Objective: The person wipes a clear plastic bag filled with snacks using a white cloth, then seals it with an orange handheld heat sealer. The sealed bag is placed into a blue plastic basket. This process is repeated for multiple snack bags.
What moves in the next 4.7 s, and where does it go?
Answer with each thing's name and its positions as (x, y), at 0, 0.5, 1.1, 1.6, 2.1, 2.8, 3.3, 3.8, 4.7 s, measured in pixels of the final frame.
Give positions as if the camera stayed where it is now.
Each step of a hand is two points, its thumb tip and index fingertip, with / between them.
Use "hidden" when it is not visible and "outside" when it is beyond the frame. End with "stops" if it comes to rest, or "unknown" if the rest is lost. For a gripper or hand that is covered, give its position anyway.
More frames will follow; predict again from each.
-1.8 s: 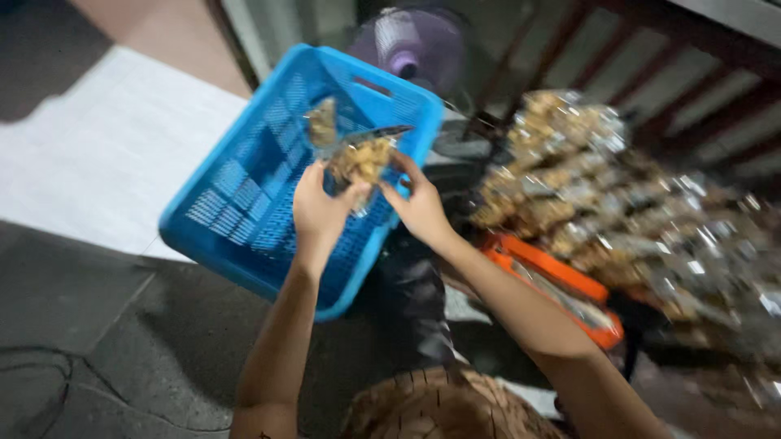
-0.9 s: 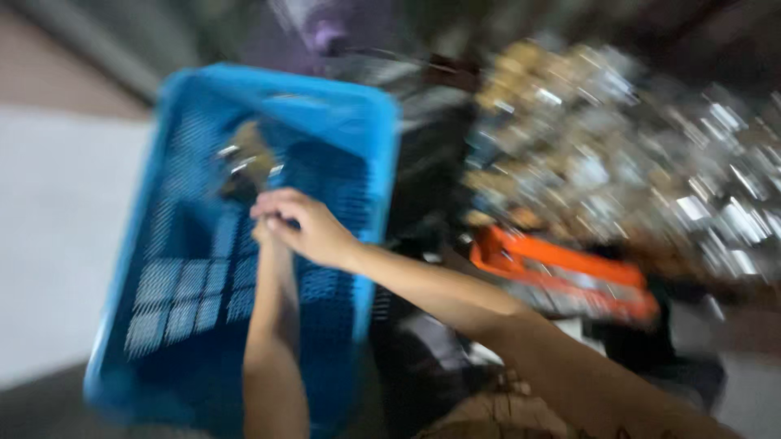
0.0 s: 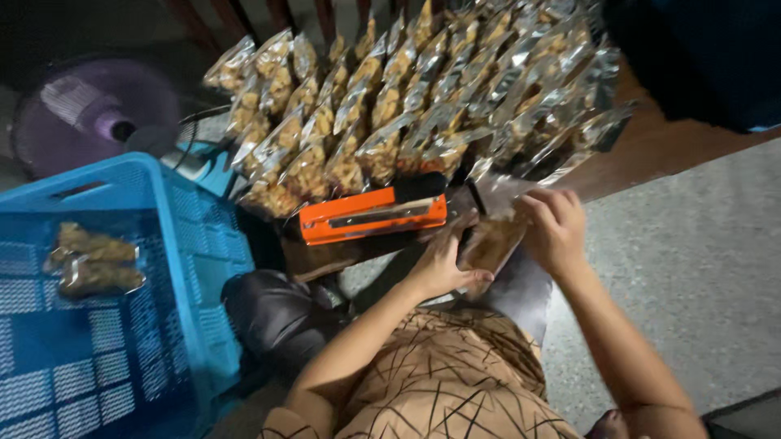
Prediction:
clear snack bag: (498, 232) (403, 259) (392, 257) (391, 251) stops
left hand: (488, 278)/(464, 217) (400, 259)/(396, 247) (384, 255)/(387, 247) (379, 240)/(389, 243) (378, 243)/(386, 236) (382, 245)/(388, 238) (381, 247)/(382, 240) (377, 250)/(366, 240) (391, 253)/(366, 232)
right hand: (525, 207)/(519, 198) (432, 158)/(436, 168) (434, 153)/(424, 171) (423, 166)/(423, 181) (419, 169)/(417, 179) (436, 168)/(436, 182) (432, 167)/(430, 176) stops

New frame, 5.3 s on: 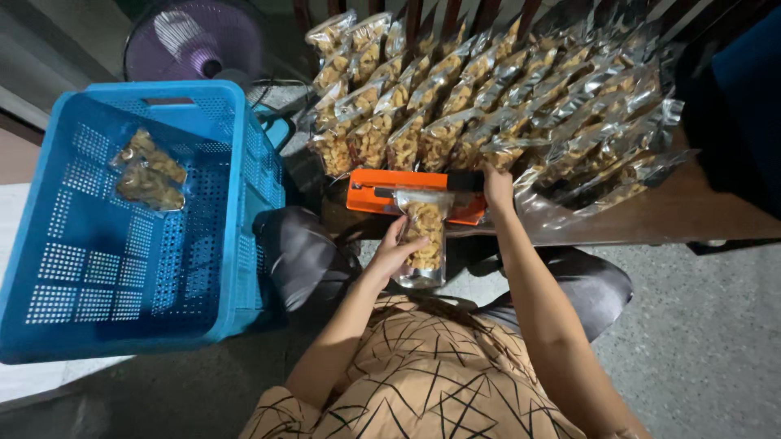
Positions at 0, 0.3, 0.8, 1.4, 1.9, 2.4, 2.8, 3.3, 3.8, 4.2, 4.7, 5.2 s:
clear snack bag: (423, 238) (429, 239) (428, 254) (425, 250) (433, 254) (432, 251) (430, 251) (432, 234) (436, 245) (424, 244) (285, 174) (87, 218)
left hand: (426, 239)/(405, 217) (429, 249)/(410, 216) (433, 276)/(410, 227) (429, 273)/(407, 226) (433, 276)/(411, 227) (433, 273)/(411, 225) (431, 273)/(410, 224) (435, 254)/(409, 208) (378, 195)/(381, 179) (359, 184)/(354, 181) (221, 156)/(212, 138) (103, 213)/(83, 205)
right hand: (486, 156)/(478, 167) (496, 155)/(488, 152) (462, 216)/(470, 191) (520, 197)/(518, 197) (492, 202)/(488, 202) (494, 201)/(490, 198) (495, 202)/(490, 199) (445, 249)/(434, 234) (455, 267)/(446, 238) (443, 272)/(437, 236) (312, 205)/(305, 175) (176, 202)/(165, 184)

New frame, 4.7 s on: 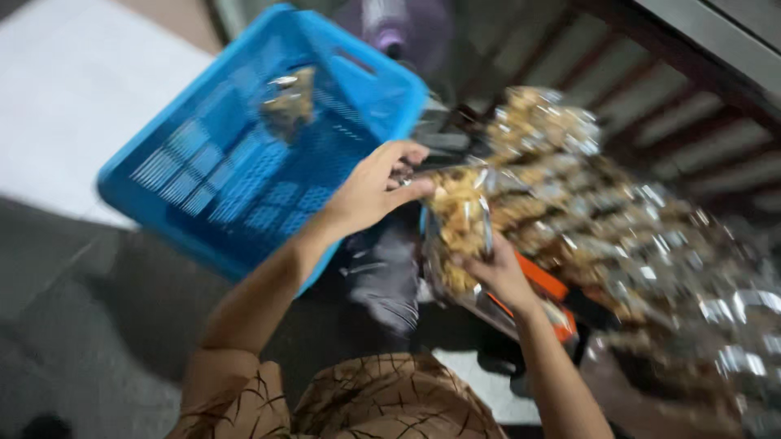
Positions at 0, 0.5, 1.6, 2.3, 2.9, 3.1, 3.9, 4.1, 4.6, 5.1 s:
clear snack bag: (459, 232) (260, 160) (262, 140) stops
clear snack bag: hidden hidden (695, 421) (523, 328) (526, 327) (527, 329) stops
orange heat sealer: (525, 293) (525, 293) (525, 293) (528, 281) (518, 276) (521, 277) (521, 276) (521, 275) (522, 274) (516, 270)
left hand: (423, 190)/(419, 167) (256, 148)/(245, 133) outside/(677, 393) (552, 330)/(523, 288) (553, 327)/(524, 286) (555, 326)/(522, 285) (558, 325)/(526, 285) (555, 325)/(521, 285) stops
right hand: (453, 264)/(456, 229) (333, 185)/(333, 165) outside/(763, 438) (623, 294)/(608, 290) (615, 297)/(596, 310) stops

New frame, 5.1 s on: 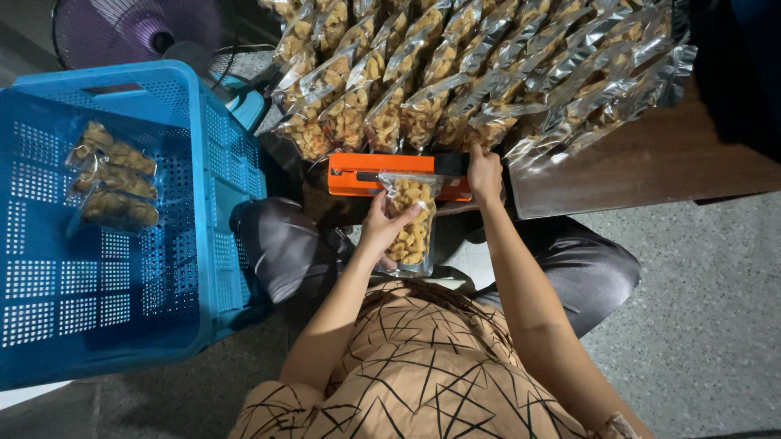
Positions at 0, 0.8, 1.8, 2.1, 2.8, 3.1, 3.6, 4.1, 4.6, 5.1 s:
clear snack bag: (408, 224) (361, 250) (136, 212) (178, 189) (163, 261) (113, 273) (108, 245) stops
clear snack bag: hidden hidden hidden hidden hidden hidden hidden (555, 162) (544, 160) (438, 238)
left hand: (419, 208)/(387, 189) (366, 258)/(325, 219) (110, 256)/(101, 253) (150, 215)/(147, 213) (168, 248)/(178, 262) (117, 256)/(111, 269) (140, 184)/(96, 176) (530, 172)/(531, 147) (528, 158)/(521, 158) (448, 233)/(433, 193)
right hand: (477, 145)/(475, 163) (374, 255)/(372, 237) (149, 271)/(138, 246) (155, 265)/(149, 247) (141, 265)/(135, 234) (136, 267)/(124, 245) (191, 184)/(178, 176) (589, 165)/(589, 123) (554, 181)/(568, 156) (455, 251)/(460, 229)

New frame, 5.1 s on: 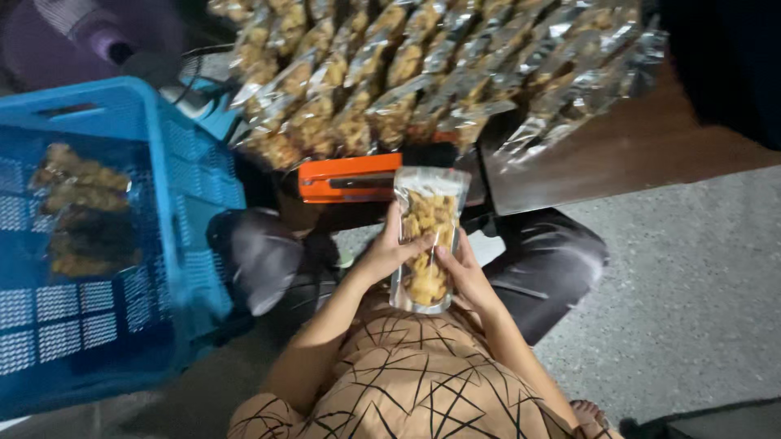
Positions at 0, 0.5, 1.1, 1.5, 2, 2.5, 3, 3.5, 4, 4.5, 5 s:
clear snack bag: (427, 240) (403, 239) (398, 237) (398, 240) (398, 237) (398, 237) (400, 236) (400, 236) (394, 245) (108, 265) (83, 282)
orange heat sealer: (370, 178) (382, 187) (385, 186) (383, 189) (383, 189) (382, 187) (383, 186) (382, 187) (376, 192) stops
left hand: (435, 237)/(418, 197) (397, 226)/(397, 216) (392, 222)/(392, 214) (393, 224)/(394, 213) (393, 221)/(393, 214) (392, 221)/(393, 213) (393, 221)/(392, 213) (393, 220)/(392, 212) (388, 236)/(375, 223) (118, 298)/(69, 292) (82, 279)/(61, 289)
right hand: (445, 252)/(449, 228) (468, 146)/(460, 156) (464, 148)/(458, 159) (460, 151)/(452, 162) (462, 152)/(457, 166) (462, 151)/(457, 166) (461, 150)/(456, 164) (461, 150)/(456, 165) (463, 174)/(465, 168) (139, 283)/(111, 233) (115, 291)/(95, 261)

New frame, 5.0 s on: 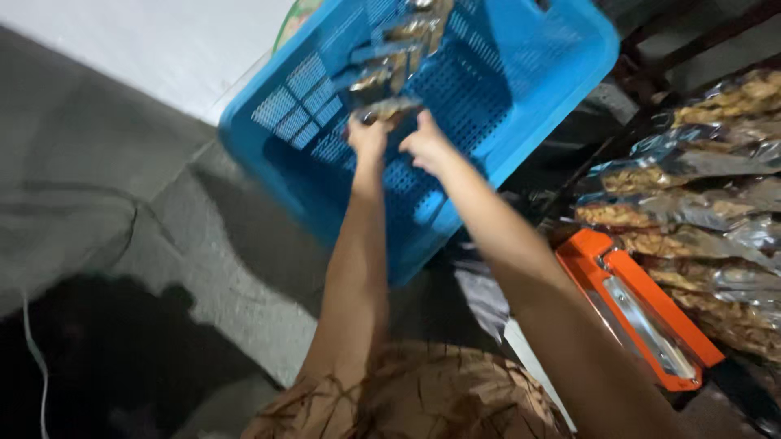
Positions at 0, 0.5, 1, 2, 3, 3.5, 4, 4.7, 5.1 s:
clear snack bag: (387, 113) (352, 115) stops
clear snack bag: hidden hidden hidden outside (595, 365) (603, 368) (603, 366) (607, 369) (603, 362)
orange heat sealer: (635, 311) (635, 311) (635, 311) (635, 311) (628, 321) (645, 330) stops
left hand: (391, 113)/(373, 102) (348, 98)/(333, 98) (549, 192)/(556, 174) outside (640, 398)/(608, 357) (651, 406)/(617, 367) (653, 405)/(614, 359) (662, 409)/(621, 372) (651, 401)/(614, 360)
right hand: (401, 148)/(409, 109) (410, 150)/(407, 130) outside outside (735, 387)/(719, 374) (759, 403)/(738, 387) (766, 402)/(746, 389) stops

